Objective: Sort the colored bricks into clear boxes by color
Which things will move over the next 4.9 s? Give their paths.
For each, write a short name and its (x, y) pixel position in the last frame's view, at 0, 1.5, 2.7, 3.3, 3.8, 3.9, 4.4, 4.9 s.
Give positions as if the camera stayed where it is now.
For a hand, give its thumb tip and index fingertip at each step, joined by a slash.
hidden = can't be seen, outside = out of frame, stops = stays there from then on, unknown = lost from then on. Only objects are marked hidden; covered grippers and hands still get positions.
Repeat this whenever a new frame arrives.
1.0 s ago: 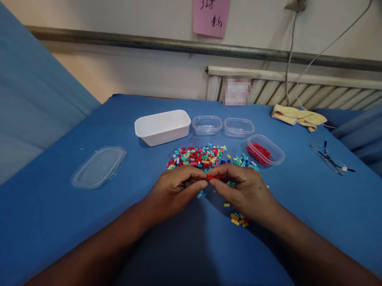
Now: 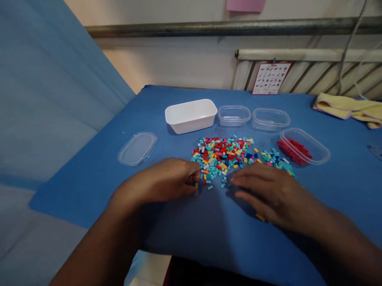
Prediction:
small red brick: hidden hidden hidden (241, 168) (261, 156) (293, 136) hidden hidden
left hand: (194, 191)/(192, 188) (202, 177)/(203, 179) (226, 168)/(223, 171) (243, 170)/(241, 167) (233, 155)/(231, 154) (221, 147)/(223, 145) (214, 142)/(217, 141) (215, 141)/(217, 142)
right hand: (240, 194)/(230, 186) (242, 186)/(238, 186) (246, 176)/(240, 175) (245, 175)/(243, 169) (265, 164)/(267, 161) (294, 143)/(297, 142) (291, 146)/(284, 141) (266, 157)/(260, 156)

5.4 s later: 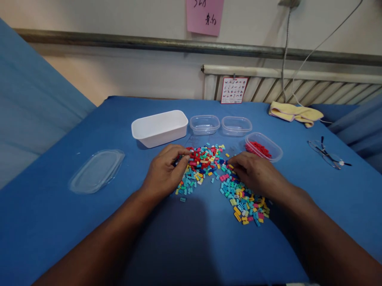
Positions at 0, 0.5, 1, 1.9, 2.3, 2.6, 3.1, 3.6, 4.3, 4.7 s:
left hand: (189, 157)/(191, 157) (189, 158)/(192, 158) (204, 180)/(211, 166) (210, 194)/(210, 166) (209, 192)/(206, 162) (211, 194)/(212, 170) (210, 189)/(212, 170) (207, 184)/(211, 181) (202, 182)/(205, 182) (205, 178)/(205, 176)
right hand: (235, 168)/(228, 167) (257, 150)/(251, 145) (219, 175)/(201, 165) (225, 182)/(216, 178) (225, 184)/(216, 180) (225, 179)/(211, 173) (226, 180)/(214, 176) (215, 177)/(211, 177) (219, 178)/(214, 179) (214, 179)/(208, 176)

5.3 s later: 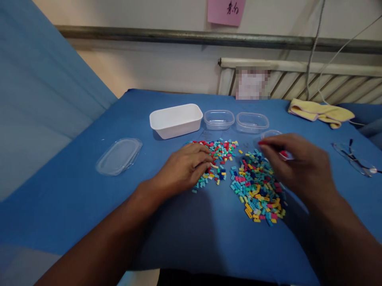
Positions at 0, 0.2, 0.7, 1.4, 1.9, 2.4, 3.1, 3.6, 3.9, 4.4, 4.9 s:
small red brick: hidden hidden hidden hidden hidden hidden hidden (208, 180) (214, 175) (224, 167) (219, 166)
left hand: (211, 165)/(216, 168) (211, 172)/(216, 175) (204, 154)/(209, 153) (208, 176)/(214, 175) (211, 172)/(210, 174) (212, 176)/(214, 172) (211, 179)/(214, 180) (207, 180)/(214, 183) (208, 179)/(209, 181) (226, 170)/(226, 169) (228, 169)/(223, 158)
right hand: (262, 149)/(257, 145) (278, 143)/(277, 138) (221, 175)/(218, 175) (226, 180)/(226, 186) (220, 180)/(218, 183) (231, 175)/(227, 175) (229, 176)/(221, 175) (226, 181)/(221, 179) (223, 184)/(221, 182) (228, 175)/(226, 170) (227, 173)/(220, 173)

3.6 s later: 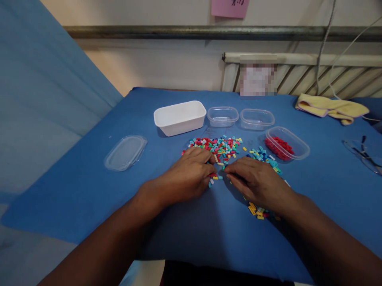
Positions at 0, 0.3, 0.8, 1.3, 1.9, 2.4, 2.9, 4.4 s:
small red brick: (212, 176) (217, 171) (228, 163) (223, 162) hidden hidden hidden hidden
left hand: (210, 176)/(218, 179) (212, 175)/(212, 177) (230, 166)/(229, 165) (232, 165)/(226, 155) (238, 174)/(238, 155) (208, 145)/(210, 141) (214, 163)/(220, 163) (198, 141)/(203, 140)
right hand: (229, 177)/(224, 176) (227, 180)/(224, 178) (231, 171)/(229, 167) (231, 170)/(224, 169) (233, 174)/(225, 176) (291, 138)/(287, 131) (237, 163)/(221, 158) (235, 158)/(232, 158)

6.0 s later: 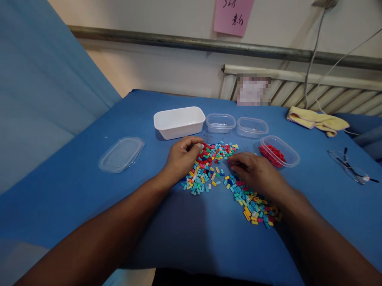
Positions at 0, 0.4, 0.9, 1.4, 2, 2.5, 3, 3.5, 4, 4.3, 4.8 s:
right hand: (234, 167)/(227, 162) (231, 163)/(224, 163) (230, 162)/(226, 163) (215, 174)/(211, 177) (218, 176)/(216, 181) (216, 178)/(218, 183) (261, 152)/(258, 151) (279, 149)/(276, 147) (263, 157)/(254, 153) (261, 163)/(254, 164) (251, 164)/(241, 159)

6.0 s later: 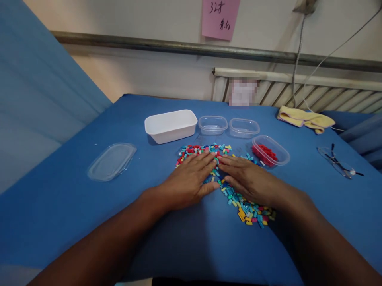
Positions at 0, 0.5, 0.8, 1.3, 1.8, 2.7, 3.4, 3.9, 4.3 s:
left hand: (219, 188)/(221, 164) (231, 195)/(226, 164) (231, 185)/(223, 159) (187, 142)/(190, 144) stops
right hand: (227, 179)/(215, 167) (235, 193)/(230, 196) (238, 170)/(234, 170) (232, 166)/(228, 167) (225, 165)/(221, 167) (226, 172)/(221, 174) (285, 144)/(281, 142) (250, 198)/(243, 187) (231, 208)/(230, 207)

